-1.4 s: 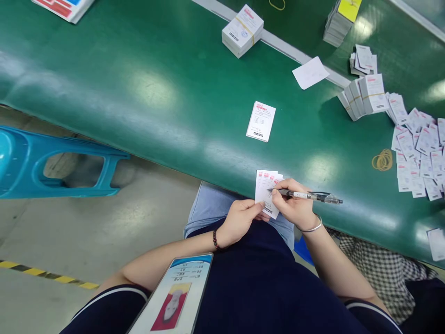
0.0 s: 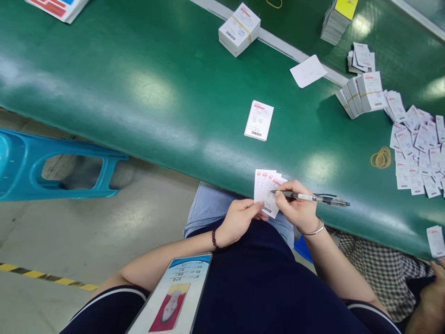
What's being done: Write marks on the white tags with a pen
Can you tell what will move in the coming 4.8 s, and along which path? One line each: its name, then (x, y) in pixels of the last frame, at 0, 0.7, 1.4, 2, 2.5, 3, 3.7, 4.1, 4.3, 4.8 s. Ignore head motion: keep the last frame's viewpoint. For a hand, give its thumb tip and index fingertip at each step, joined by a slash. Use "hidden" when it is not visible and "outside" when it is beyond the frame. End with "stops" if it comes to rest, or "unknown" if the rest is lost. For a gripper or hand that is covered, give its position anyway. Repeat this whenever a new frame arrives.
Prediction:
black and clear pen: (310, 198) (306, 199) (309, 197) (346, 211) outside (422, 232) (382, 196) (272, 129) (274, 127) (275, 132)
bunch of white tags: (268, 191) (269, 192) (269, 191) (295, 211) (390, 231) (389, 225) stops
left hand: (266, 202)/(268, 212) (265, 203)/(268, 214) (265, 202)/(268, 212) (283, 224)/(281, 234) (343, 258)/(342, 250) (360, 252)/(374, 242) (359, 279)/(352, 254) (290, 242)/(295, 230) (274, 231)/(279, 221) (271, 227)/(275, 218)
right hand: (279, 195)/(281, 194) (277, 196)/(279, 195) (278, 195)/(280, 194) (309, 203)/(320, 193) (409, 225)/(423, 224) (398, 218)/(410, 217) (369, 187)/(378, 184) (262, 146)/(273, 119) (264, 141)/(274, 115) (264, 144)/(273, 120)

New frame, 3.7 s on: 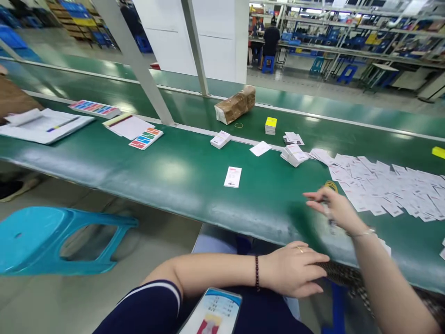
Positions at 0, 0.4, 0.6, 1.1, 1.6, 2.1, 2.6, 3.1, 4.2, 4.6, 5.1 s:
black and clear pen: (328, 212) (242, 180) (243, 178) (244, 181) (249, 179) (250, 209) (251, 214) (277, 210) (283, 224) (279, 225) (278, 229)
bunch of white tags: hidden (234, 176) (234, 176) (233, 177) (236, 172) (231, 201) (233, 203) (243, 225) (250, 233) (249, 231) (248, 227)
left hand: (328, 295)/(326, 275) (253, 256)/(257, 246) (239, 249)/(244, 240) (239, 247)/(244, 240) (232, 240)/(238, 233) (223, 206)/(239, 207) (227, 211)/(240, 210) (233, 235)/(249, 230) (245, 241)/(251, 248) (242, 239)/(251, 244) (241, 235)/(250, 236)
right hand: (314, 206)/(323, 203) (237, 191)/(242, 174) (238, 188)/(242, 172) (239, 190)/(242, 174) (240, 187)/(247, 171) (238, 219)/(244, 199) (240, 221)/(247, 206) (253, 204)/(263, 201) (259, 218)/(273, 215) stops

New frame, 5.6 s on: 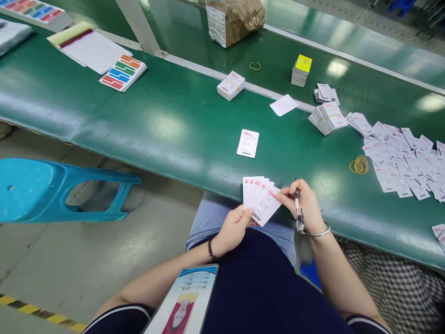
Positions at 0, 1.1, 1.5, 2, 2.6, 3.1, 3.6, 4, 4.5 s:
black and clear pen: (298, 207) (293, 193) (292, 199) (292, 195) (287, 188) (287, 177) (271, 185) stops
bunch of white tags: (261, 199) (264, 203) (264, 203) (262, 198) (258, 198) (256, 197) (252, 196) stops
left hand: (254, 208)/(259, 206) (255, 211)/(261, 210) (256, 210)/(262, 209) (254, 207)/(263, 210) (254, 207)/(259, 220) stops
right hand: (276, 199)/(291, 193) (270, 190)/(283, 182) (270, 204)/(280, 188) (270, 199)/(280, 185) (275, 181)/(286, 173) (263, 183)/(258, 179) (250, 192)/(249, 189) stops

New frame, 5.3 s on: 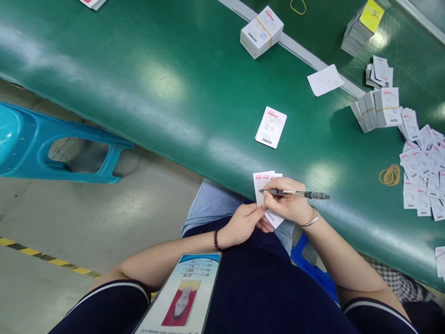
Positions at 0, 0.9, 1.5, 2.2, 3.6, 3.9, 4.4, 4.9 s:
black and clear pen: (295, 193) (303, 193) (301, 194) (315, 195) (319, 200) (314, 202) (312, 203) (315, 200)
right hand: (268, 193)/(267, 192) (274, 193)/(275, 192) (273, 193)/(274, 192) (281, 194)/(282, 193) (284, 197)/(284, 195) stops

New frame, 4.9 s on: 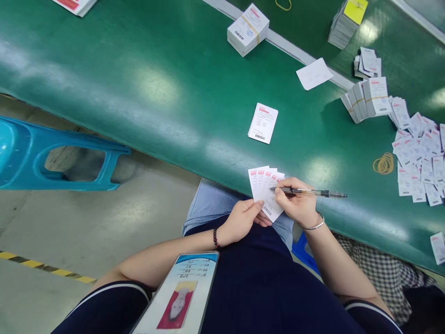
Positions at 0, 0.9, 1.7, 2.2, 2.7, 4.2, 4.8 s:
black and clear pen: (309, 191) (310, 198) (321, 204) (314, 204) (313, 204) outside outside
bunch of white tags: (266, 192) (271, 192) (273, 192) (274, 192) (273, 192) outside outside
left hand: (266, 200)/(268, 213) (267, 202)/(269, 213) (266, 202)/(269, 213) (267, 201)/(269, 213) (267, 202)/(269, 214) (385, 279)/(364, 263) (387, 264)/(382, 251)
right hand: (279, 191)/(279, 189) (279, 195)/(281, 194) (286, 198)/(287, 196) (282, 198)/(284, 196) (284, 199)/(285, 197) (421, 239)/(428, 233) (435, 234)/outside

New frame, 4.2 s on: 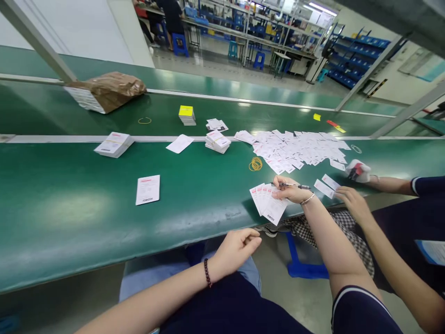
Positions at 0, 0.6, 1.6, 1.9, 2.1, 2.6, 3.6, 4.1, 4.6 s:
black and clear pen: (292, 186) (302, 181) (153, 193) (152, 188) (150, 190) (180, 220) (196, 221) (199, 222) (192, 215)
bunch of white tags: (269, 202) (282, 197) (270, 193) stops
bunch of white tags: hidden hidden (137, 192) (136, 189) (128, 188) (150, 238) (166, 238) (169, 239) (171, 239)
left hand: (261, 238)/(261, 236) (290, 222)/(286, 215) (147, 277)/(157, 262) (141, 273)/(152, 260) (119, 259)/(140, 239) (136, 253)/(166, 245) (154, 252)/(176, 245) (159, 250)/(177, 241) (162, 252)/(181, 245)
right hand: (274, 194)/(278, 187) (288, 184)/(292, 175) (146, 206)/(145, 186) (144, 200)/(146, 179) (139, 204)/(143, 181) (153, 222)/(173, 208) (171, 223)/(189, 212) (177, 225)/(193, 213) (166, 222)/(182, 209)

